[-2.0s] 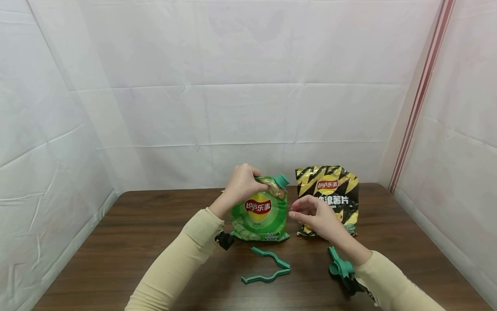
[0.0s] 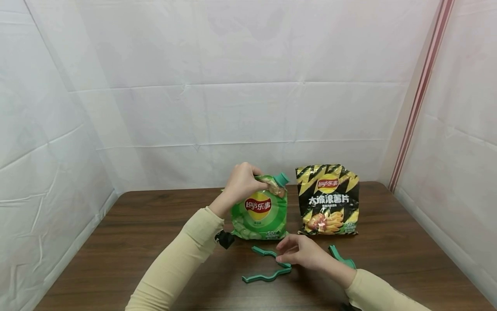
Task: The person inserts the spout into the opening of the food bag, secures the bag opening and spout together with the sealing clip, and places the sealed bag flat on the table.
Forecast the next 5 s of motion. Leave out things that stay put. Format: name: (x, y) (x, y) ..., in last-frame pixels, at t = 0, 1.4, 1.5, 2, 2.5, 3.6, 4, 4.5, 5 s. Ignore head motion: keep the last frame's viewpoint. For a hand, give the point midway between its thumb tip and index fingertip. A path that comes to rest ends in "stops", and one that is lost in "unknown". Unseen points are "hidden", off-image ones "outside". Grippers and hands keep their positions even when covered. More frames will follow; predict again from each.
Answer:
green hinged sealing clip: (270, 266) (270, 265) (270, 265) (267, 263) (268, 259) (283, 239) (291, 230) (298, 218) (297, 202)
right hand: (271, 248) (276, 268) (276, 268) (276, 265) (279, 261) (296, 245) (303, 239) (310, 228) (306, 217)

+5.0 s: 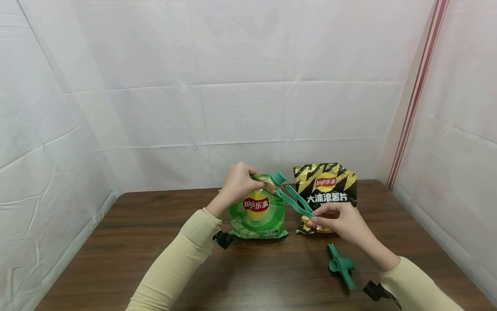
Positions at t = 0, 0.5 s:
green hinged sealing clip: (294, 200) (286, 189)
right hand: (304, 215) (295, 204)

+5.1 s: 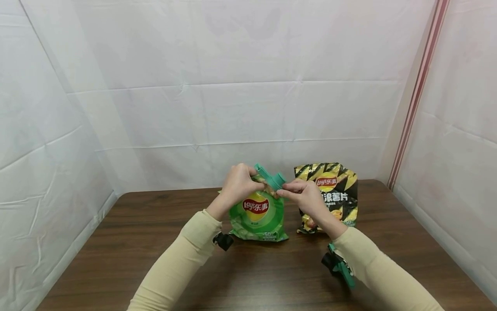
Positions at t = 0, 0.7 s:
left hand: (252, 184) (260, 179)

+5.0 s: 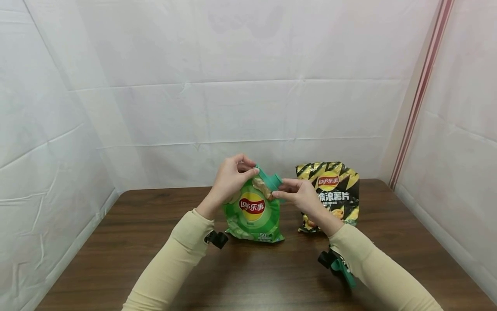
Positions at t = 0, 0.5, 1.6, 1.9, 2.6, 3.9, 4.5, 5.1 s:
green Lay's chip bag: (252, 208) (252, 207) (250, 206) (246, 207) (245, 208) (244, 213) (242, 212) (239, 210)
green hinged sealing clip: (269, 181) (268, 179) (271, 180) (268, 179) (267, 178) (262, 182) (261, 184) (257, 185)
green capped spout: (275, 181) (275, 181) (276, 178) (274, 175) (271, 176) (266, 180) (264, 182) (261, 184)
left hand: (253, 169) (242, 176) (223, 186) (218, 185) (217, 185) (220, 206) (215, 204) (212, 199)
right hand: (267, 186) (267, 186) (268, 199) (266, 199) (265, 199) (262, 207) (260, 205) (257, 203)

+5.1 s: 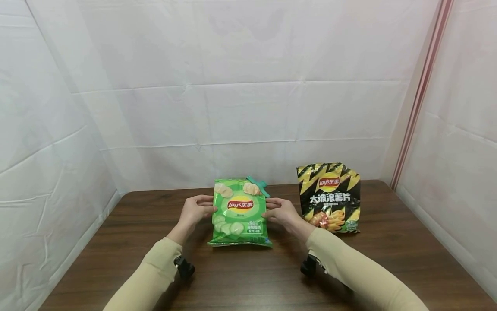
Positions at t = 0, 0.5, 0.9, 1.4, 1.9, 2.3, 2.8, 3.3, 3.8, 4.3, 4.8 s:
left hand: (213, 200) (212, 198) (212, 198) (212, 198) (210, 198) (210, 197) (210, 196) (226, 199) (242, 203) (259, 210) (269, 216)
right hand: (258, 204) (257, 201) (256, 201) (256, 202) (255, 203) (257, 203) (260, 205) (267, 209) (287, 214) (305, 223) (322, 229)

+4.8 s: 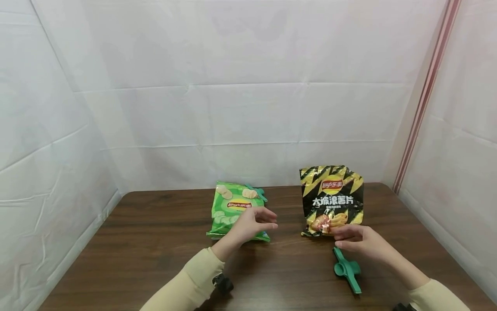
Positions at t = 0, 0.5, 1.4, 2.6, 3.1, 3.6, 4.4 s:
green sealing clip with spout: (347, 270) (347, 270) (347, 269) (345, 265) (339, 257) (332, 248) (314, 235)
left hand: (271, 218) (277, 223) (277, 223) (277, 222) (279, 222) (282, 219) (288, 217)
right hand: (325, 232) (339, 247) (342, 260) (337, 255) (332, 246) (324, 236) (306, 223)

